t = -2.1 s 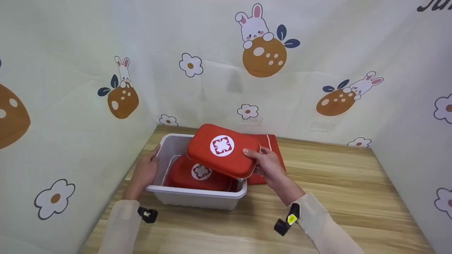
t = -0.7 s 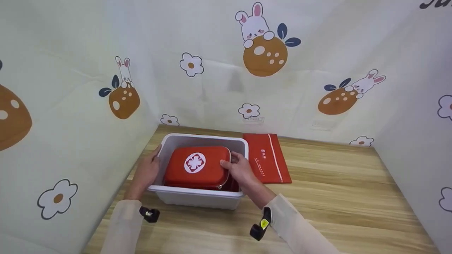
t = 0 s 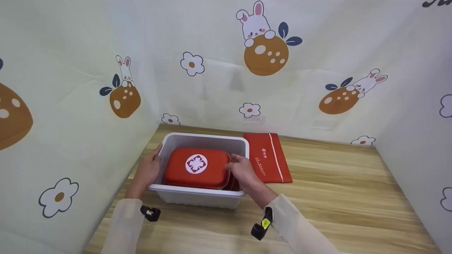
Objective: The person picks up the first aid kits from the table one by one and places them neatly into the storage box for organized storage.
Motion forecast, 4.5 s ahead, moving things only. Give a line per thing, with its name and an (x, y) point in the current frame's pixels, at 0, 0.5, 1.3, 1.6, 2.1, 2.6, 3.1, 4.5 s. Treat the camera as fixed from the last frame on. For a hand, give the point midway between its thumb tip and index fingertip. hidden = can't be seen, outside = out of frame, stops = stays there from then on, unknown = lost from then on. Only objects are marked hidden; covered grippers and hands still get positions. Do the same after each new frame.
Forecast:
red fabric pouch with white zipper: (267, 158) (267, 158) (267, 158) (267, 158) (267, 158) (267, 158) (270, 160) (281, 162)
right hand: (226, 162) (231, 159) (270, 166) (280, 172) (285, 178) (282, 182) (281, 179) (286, 174)

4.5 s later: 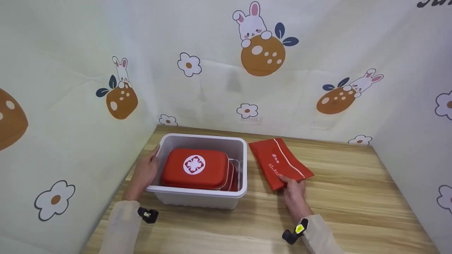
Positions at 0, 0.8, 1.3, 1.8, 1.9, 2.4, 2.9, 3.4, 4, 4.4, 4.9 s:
red fabric pouch with white zipper: (278, 162) (280, 165) (280, 167) (278, 168) (278, 169) (282, 166) (289, 158) (292, 147) (288, 142) (262, 142) (231, 150)
right hand: (284, 174) (289, 176) (286, 175) (285, 176) (285, 177) (292, 172) (297, 162) (301, 152) (294, 144) (272, 146) (242, 150)

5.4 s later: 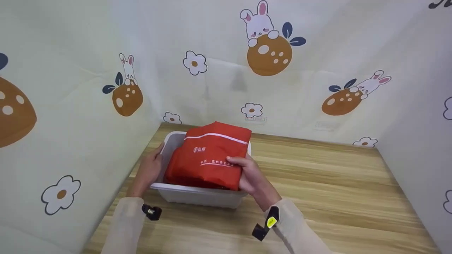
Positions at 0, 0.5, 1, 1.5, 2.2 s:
red fabric pouch with white zipper: (211, 155) (205, 163) stops
right hand: (226, 153) (224, 156) (228, 160) (234, 157) (246, 162)

